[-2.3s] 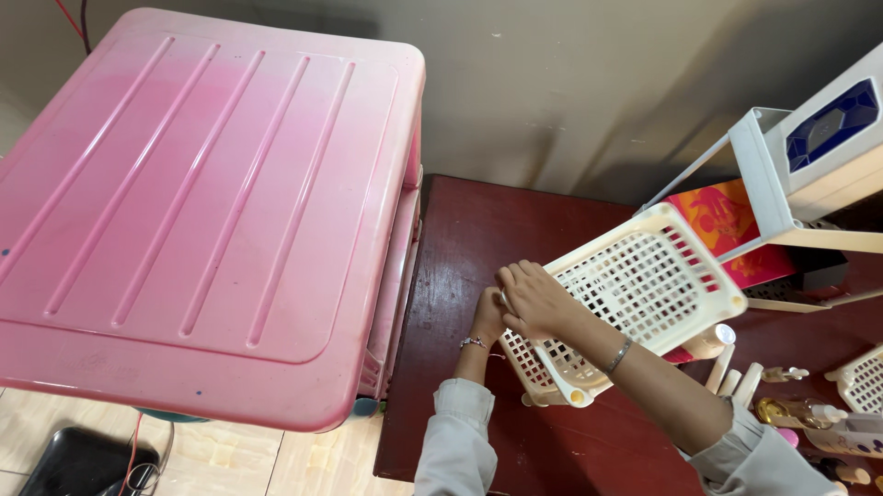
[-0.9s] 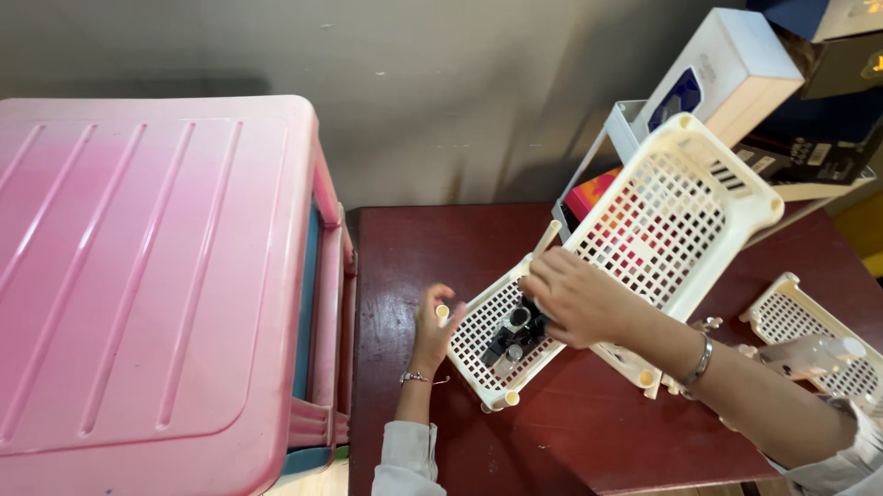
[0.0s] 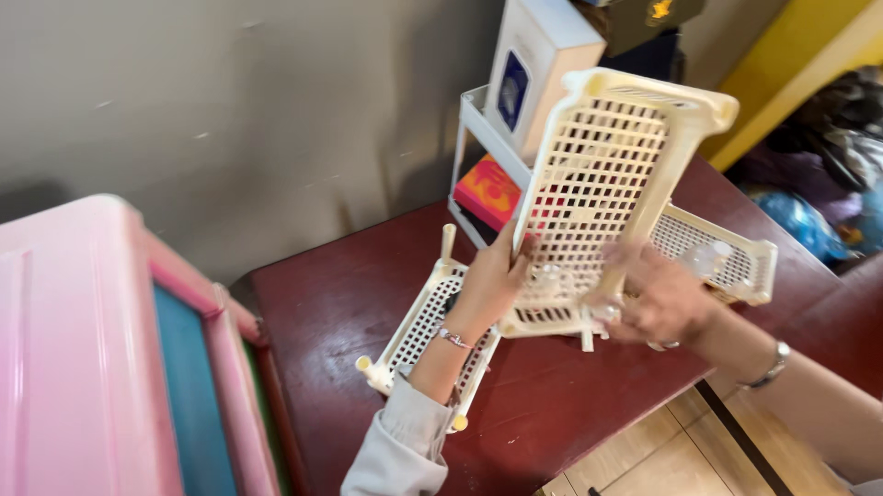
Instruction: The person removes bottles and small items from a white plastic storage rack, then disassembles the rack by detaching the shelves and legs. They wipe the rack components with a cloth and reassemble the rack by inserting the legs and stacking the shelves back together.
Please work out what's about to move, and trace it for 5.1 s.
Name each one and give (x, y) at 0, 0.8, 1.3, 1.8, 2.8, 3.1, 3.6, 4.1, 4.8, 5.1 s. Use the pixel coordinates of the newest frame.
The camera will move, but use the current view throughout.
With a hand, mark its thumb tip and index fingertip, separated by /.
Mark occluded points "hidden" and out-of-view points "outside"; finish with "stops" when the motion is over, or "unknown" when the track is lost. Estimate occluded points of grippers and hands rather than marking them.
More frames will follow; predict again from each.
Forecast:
white perforated shelf tray: (600, 207) (802, 273) (842, 324) (829, 395) (802, 380) stops
white rack shelf with four legs: (422, 335) (422, 335) (422, 335) (422, 335) (422, 335) (422, 335) (422, 335) (422, 335) (394, 307) (399, 297)
round black bottle: (437, 337) (437, 337) (437, 337) (437, 337) (437, 337) (437, 337) (437, 337) (437, 337) (418, 309) (424, 303)
left hand: (528, 248)/(526, 225) (738, 221)/(725, 184) (759, 288)/(748, 264) (753, 364)/(758, 333) (774, 324)/(783, 296) (782, 292)/(782, 256) (588, 331)/(579, 289) (436, 419)/(449, 405) (381, 353)/(386, 350) (374, 338)/(375, 321)
right hand: (595, 315)/(588, 296) outside outside (869, 444)/outside (825, 341)/(869, 330) (783, 299)/(827, 273) (613, 313)/(626, 273) (440, 365)/(438, 323) (414, 326)/(417, 294) (419, 318)/(434, 289)

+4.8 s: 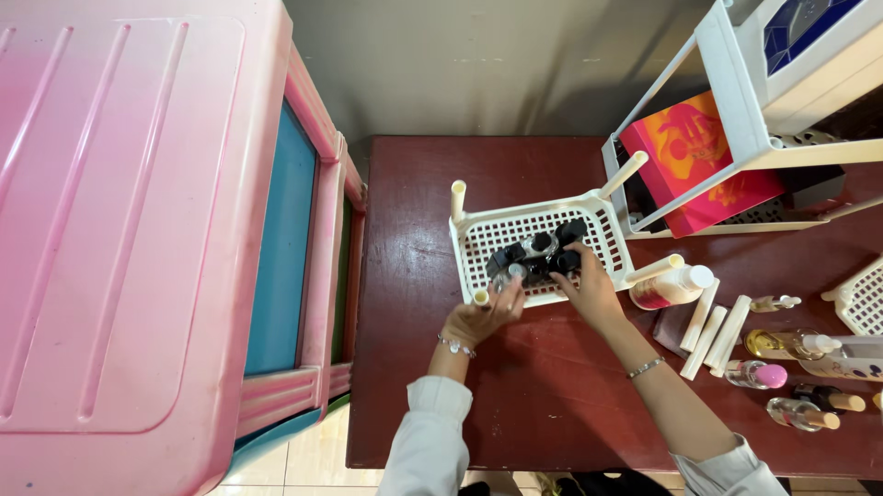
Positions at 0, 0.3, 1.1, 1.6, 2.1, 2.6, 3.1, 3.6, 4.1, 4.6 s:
round black bottle: (564, 262) (579, 260) (637, 329) stops
clear bottle with silver cap: (509, 277) (509, 277) (509, 277) (517, 248) (543, 259) (705, 373) (692, 366) (668, 356) stops
square black perfume bottle: (537, 271) (537, 271) (537, 271) (537, 271) (537, 271) (537, 271) (537, 271) (546, 252) (696, 348) (694, 402)
left hand: (507, 286)/(516, 287) (506, 270)/(516, 255) (611, 346)/(624, 319) (523, 249)/(496, 239) (548, 270)/(529, 257) (686, 381)/(689, 360) (671, 364)/(682, 350) (563, 269)/(521, 256) (688, 376)/(672, 329) (670, 416)/(681, 376)
right hand: (553, 277)/(571, 247) (566, 272)/(598, 250) (627, 342)/(650, 314) (583, 305)/(594, 283) (587, 300)/(607, 271) (694, 392)/(707, 366) (683, 384)/(693, 355) (677, 351)/(700, 319) (691, 387)/(718, 328) (687, 418)/(706, 384)

